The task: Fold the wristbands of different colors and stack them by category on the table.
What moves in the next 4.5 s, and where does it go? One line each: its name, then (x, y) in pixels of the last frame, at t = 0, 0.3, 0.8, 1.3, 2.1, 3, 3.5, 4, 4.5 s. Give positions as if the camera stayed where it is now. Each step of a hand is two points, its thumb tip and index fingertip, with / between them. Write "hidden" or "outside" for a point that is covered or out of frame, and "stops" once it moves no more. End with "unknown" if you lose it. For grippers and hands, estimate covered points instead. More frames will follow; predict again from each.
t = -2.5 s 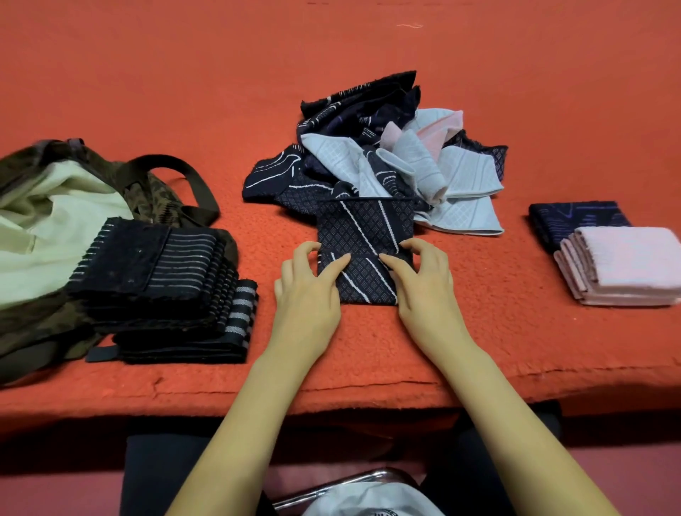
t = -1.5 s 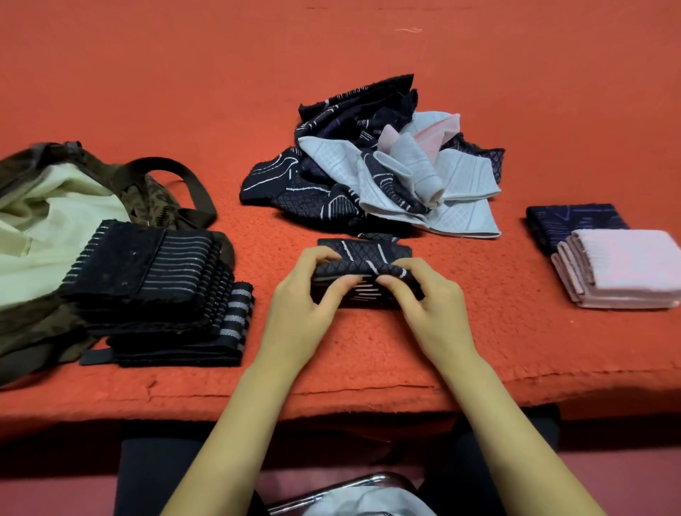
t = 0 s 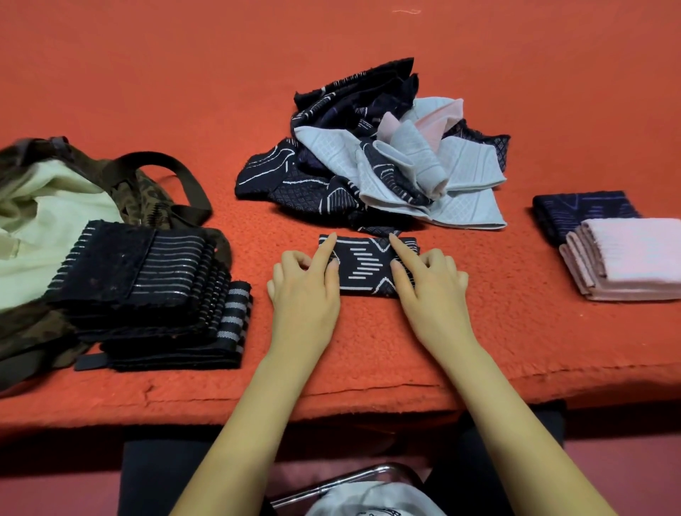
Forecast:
black wristband with white pattern: (367, 266) (365, 267) (415, 278) (637, 332) (642, 328) (654, 329) stops
left hand: (330, 260)/(328, 228) (337, 267)/(342, 231) (394, 286)/(393, 244) (624, 333)/(614, 294) (637, 330)/(622, 294) (488, 272)/(481, 255) (368, 171)/(358, 167) (421, 128)/(397, 135) (391, 117)/(375, 136)
right hand: (394, 261)/(391, 229) (400, 260)/(390, 232) (463, 272)/(446, 243) outside outside/(680, 299) (540, 257)/(536, 246) (425, 169)/(437, 147) (443, 166)/(440, 170) (450, 155)/(444, 141)

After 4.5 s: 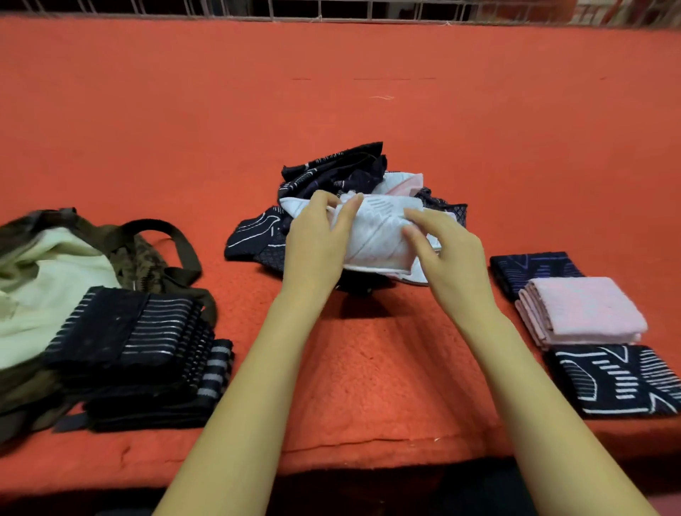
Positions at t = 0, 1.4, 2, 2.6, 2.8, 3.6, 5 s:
light grey patterned wristband: (378, 232) (329, 323) (325, 325) (326, 341) (328, 334) (327, 327) (321, 341)
left hand: (357, 197)/(346, 210) (304, 300)/(301, 269) (322, 413)/(314, 379) (324, 366)/(308, 367) (317, 336)/(290, 346) (337, 356)/(330, 343) (313, 354)/(291, 330)
right hand: (408, 227)/(403, 215) (354, 299)/(347, 267) (345, 386)/(339, 377) (349, 352)/(355, 352) (341, 329)/(354, 328) (346, 348)/(343, 338) (343, 340)/(348, 341)

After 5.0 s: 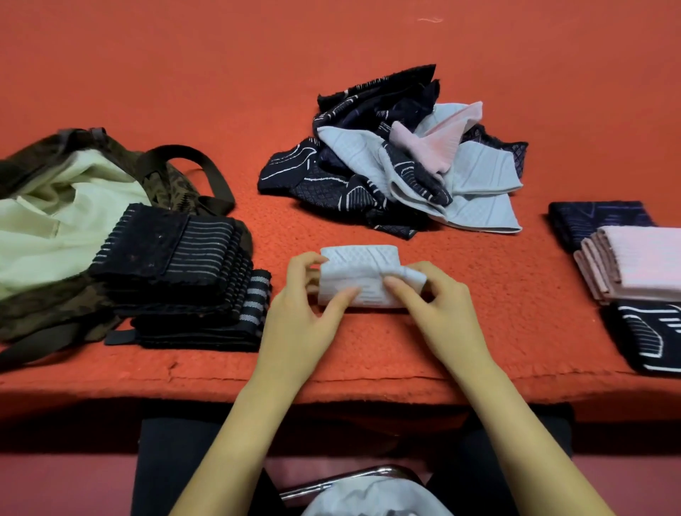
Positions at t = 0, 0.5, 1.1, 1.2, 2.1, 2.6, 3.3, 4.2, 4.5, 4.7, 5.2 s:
light grey patterned wristband: (364, 278) (361, 265) (359, 266) (359, 266) (608, 304) (529, 268) (518, 272) (537, 270) stops
light grey patterned wristband: (366, 157) (366, 157) (366, 157) (366, 157) (366, 157) (366, 157) (366, 157) (378, 165) (369, 196) (353, 243) (343, 281)
left hand: (357, 288)/(333, 263) (337, 265)/(316, 236) (357, 267)/(336, 234) (357, 267)/(335, 234) (587, 294)/(581, 255) (510, 271)/(496, 238) (501, 246)/(493, 226) (369, 155)/(359, 139) (331, 176)/(321, 148) (315, 221)/(314, 216) (315, 232)/(309, 225)
right hand: (388, 277)/(391, 280) (374, 263)/(393, 228) (376, 259)/(373, 233) (375, 260)/(373, 233) (642, 298)/(637, 270) (559, 270)/(550, 254) (549, 258)/(543, 234) (416, 166)/(390, 161) (396, 164)/(382, 164) (363, 212)/(365, 205) (367, 224)/(365, 263)

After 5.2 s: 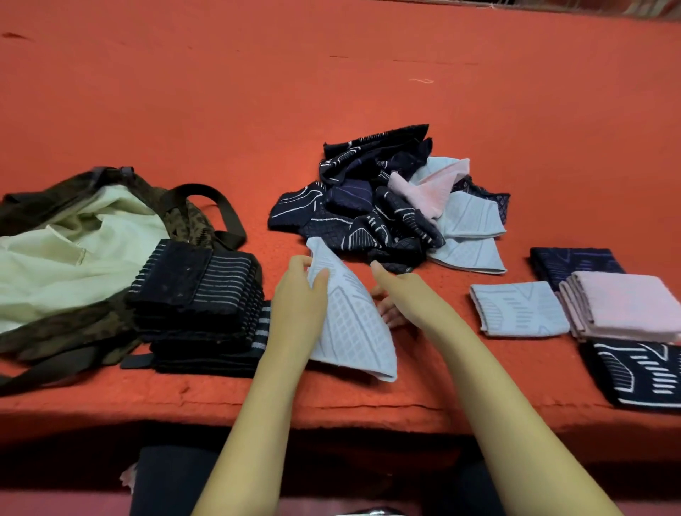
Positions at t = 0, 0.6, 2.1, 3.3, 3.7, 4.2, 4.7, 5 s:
light grey patterned wristband: (346, 314) (361, 303) (373, 280) (370, 290) (372, 286) (367, 271) stops
left hand: (322, 268)/(317, 261) (341, 273)/(317, 249) (346, 280)/(339, 249) (379, 356)/(367, 354) (372, 336)/(356, 340) (349, 285)/(333, 264) (369, 300)/(367, 288) (368, 299)/(364, 288)
right hand: (369, 262)/(366, 298) (391, 278)/(404, 252) (402, 277)/(397, 251) (377, 352)/(380, 348) (389, 330)/(391, 339) (382, 276)/(398, 274) (382, 284)/(387, 276) (388, 296)/(381, 276)

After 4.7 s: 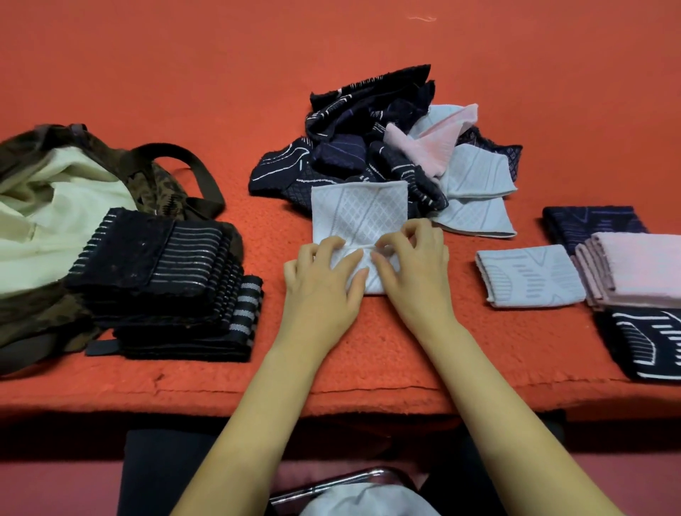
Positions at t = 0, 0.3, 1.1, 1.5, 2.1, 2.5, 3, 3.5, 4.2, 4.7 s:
light grey patterned wristband: (360, 239) (363, 241) (361, 241) (361, 240) (370, 270) (366, 266) (366, 264) (372, 261) (506, 252) (524, 269)
left hand: (363, 272)/(360, 258) (361, 271)/(357, 258) (354, 278)/(339, 255) (336, 281)/(342, 256) (344, 258)/(335, 242) (345, 261)/(316, 237) (358, 267)/(336, 232) (345, 265)/(338, 234) (477, 259)/(461, 216) (505, 269)/(485, 236)
right hand: (377, 254)/(382, 244) (384, 267)/(377, 244) (365, 284)/(374, 262) (378, 296)/(373, 262) (395, 259)/(406, 236) (396, 271)/(403, 231) (394, 261)/(402, 247) (397, 261)/(393, 235) (540, 255)/(539, 228) (557, 268)/(568, 244)

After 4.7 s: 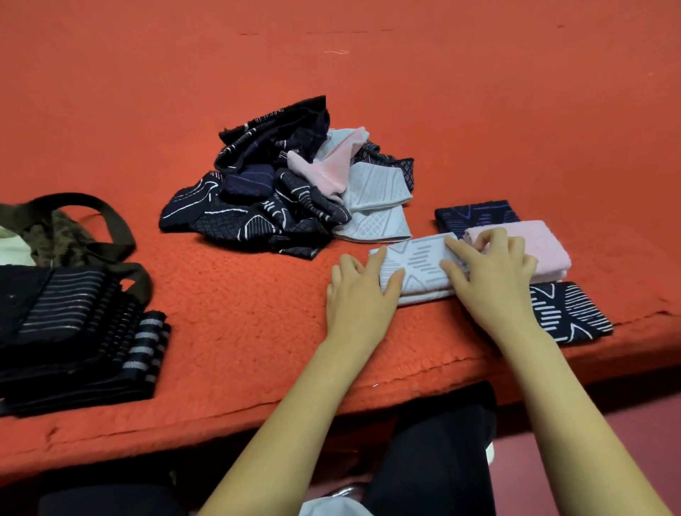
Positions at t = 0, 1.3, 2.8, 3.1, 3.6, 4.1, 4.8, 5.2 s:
pink patterned wristband: (328, 169) (324, 169) (251, 274) (249, 272) (255, 280) (269, 276) stops
left hand: (397, 268)/(380, 241) (300, 156)/(303, 148) (285, 353)/(276, 335) (279, 344)/(275, 337) (262, 332)/(256, 327) (244, 289)/(231, 298) (265, 302)/(251, 281) (254, 307)/(242, 286)
right hand: (446, 261)/(453, 239) (330, 163)/(332, 139) (288, 319)/(278, 318) (295, 332)/(280, 332) (284, 308)/(292, 315) (281, 279)/(292, 270) (278, 291)/(281, 266) (291, 293)/(289, 268)

